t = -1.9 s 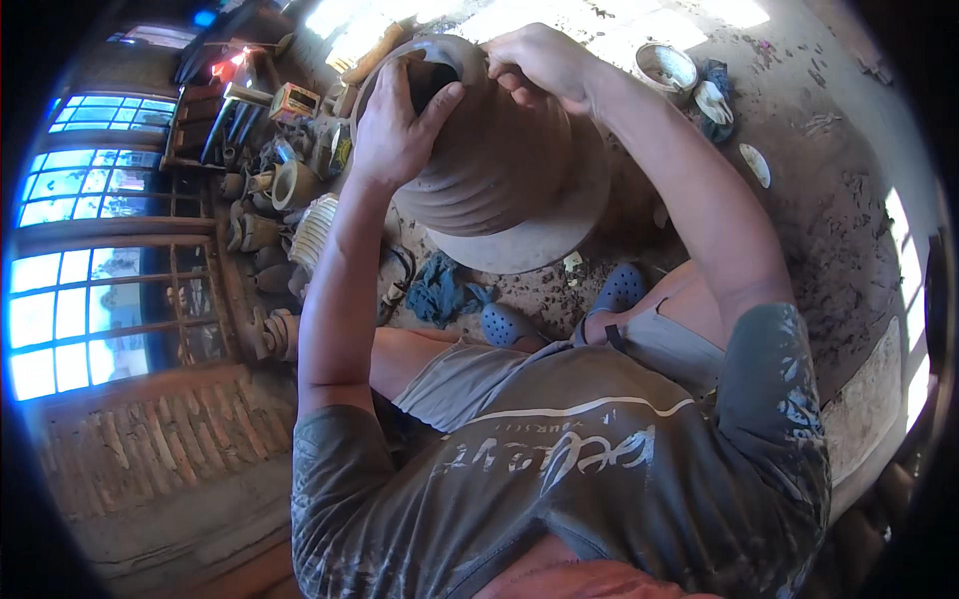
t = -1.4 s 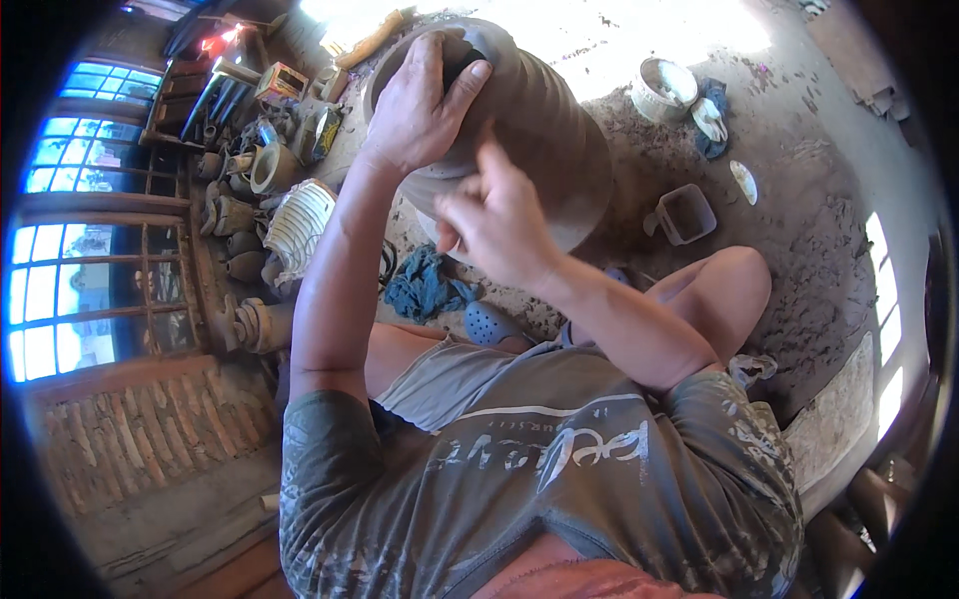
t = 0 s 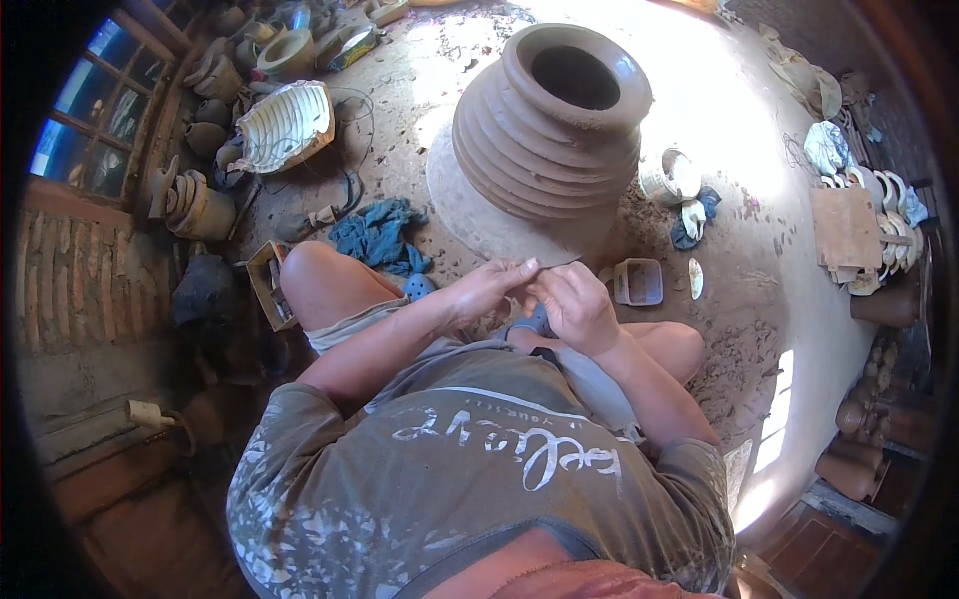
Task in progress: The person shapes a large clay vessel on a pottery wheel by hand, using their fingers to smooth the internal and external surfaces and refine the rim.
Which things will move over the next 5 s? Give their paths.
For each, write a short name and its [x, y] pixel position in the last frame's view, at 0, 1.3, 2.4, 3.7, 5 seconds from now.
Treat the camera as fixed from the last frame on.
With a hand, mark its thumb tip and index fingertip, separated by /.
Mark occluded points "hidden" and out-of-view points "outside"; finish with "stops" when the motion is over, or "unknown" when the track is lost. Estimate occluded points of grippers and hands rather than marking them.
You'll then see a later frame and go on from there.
round pottery wheel: [506, 228] [514, 230] [525, 237] [506, 228] [516, 228]
left hand: [536, 257]/[537, 294] [517, 279]/[489, 249] [440, 224]/[446, 193] [517, 291]/[505, 263] [527, 285]/[503, 251]
right hand: [537, 292]/[542, 279] [556, 144]/[555, 140] [611, 162]/[616, 148] [545, 147]/[542, 146] [575, 262]/[584, 254]

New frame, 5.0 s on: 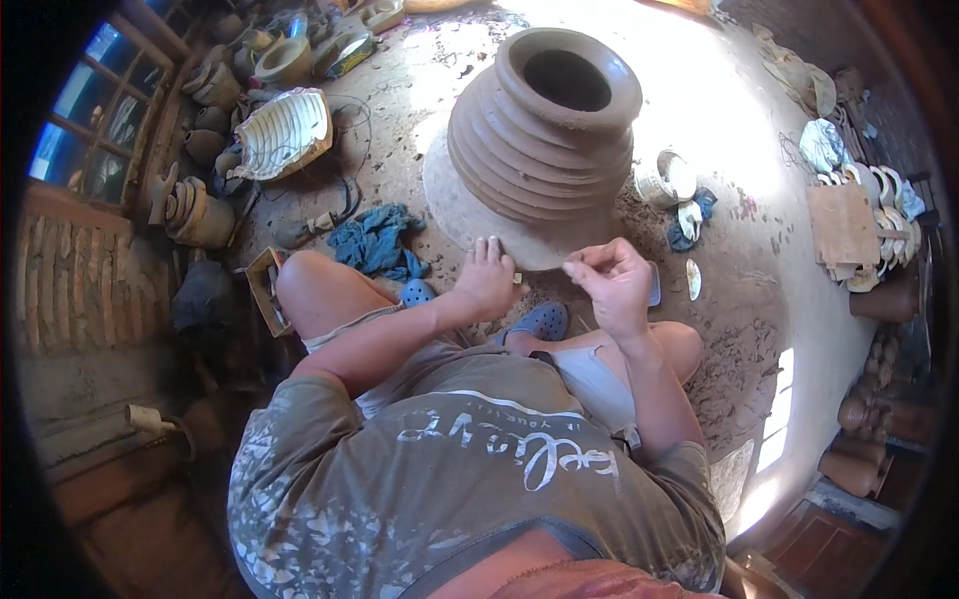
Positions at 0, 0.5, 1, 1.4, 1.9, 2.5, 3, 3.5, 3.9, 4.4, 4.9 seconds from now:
round pottery wheel: [512, 232] [509, 231] [508, 233] [516, 243] [503, 246] [515, 246] [508, 243] [497, 239] [484, 235] [485, 231] [493, 232]
left hand: [525, 289]/[500, 255] [532, 300]/[510, 264] [497, 273]/[488, 261] [454, 231]/[441, 204] [431, 192]/[448, 161] [449, 198]/[463, 166] [500, 286]/[489, 276] [572, 310]/[561, 299] [597, 302]/[594, 291] [575, 298]/[573, 285] [515, 296]/[507, 280]
right hand: [571, 264]/[580, 256] [554, 158]/[559, 150] [532, 145]/[539, 154] [544, 155]/[540, 146] [552, 157]/[546, 146] [624, 157]/[625, 150] [640, 132]/[634, 130] [635, 131]/[629, 134] [601, 145]/[598, 154] [592, 190]/[587, 195] [591, 151]/[596, 148]

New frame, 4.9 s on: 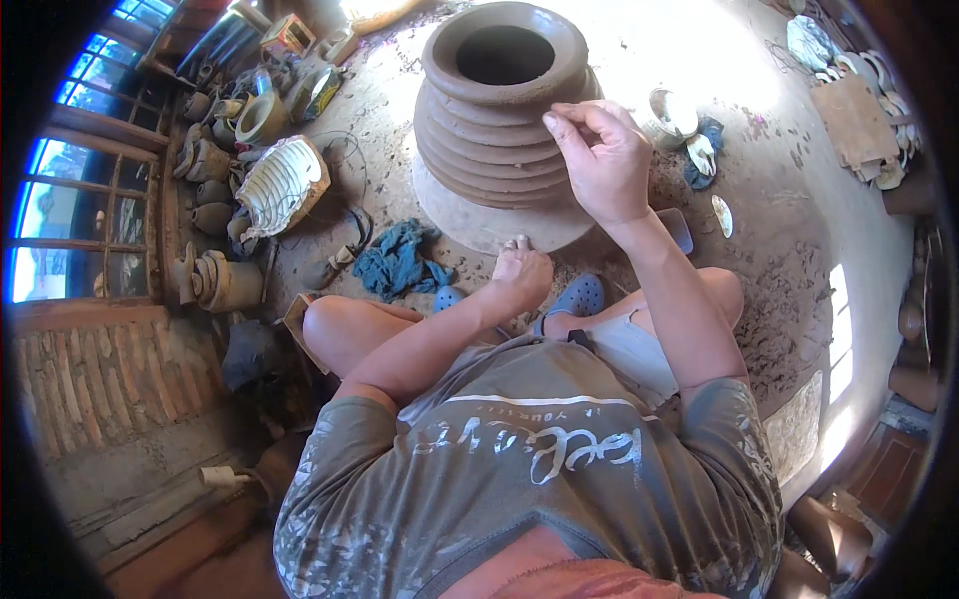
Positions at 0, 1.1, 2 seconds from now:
left hand: [539, 280]/[528, 267] [431, 226]/[429, 219] [521, 289]/[522, 281]
right hand: [553, 118]/[558, 113] [519, 116]/[549, 67] [550, 160]/[565, 114]

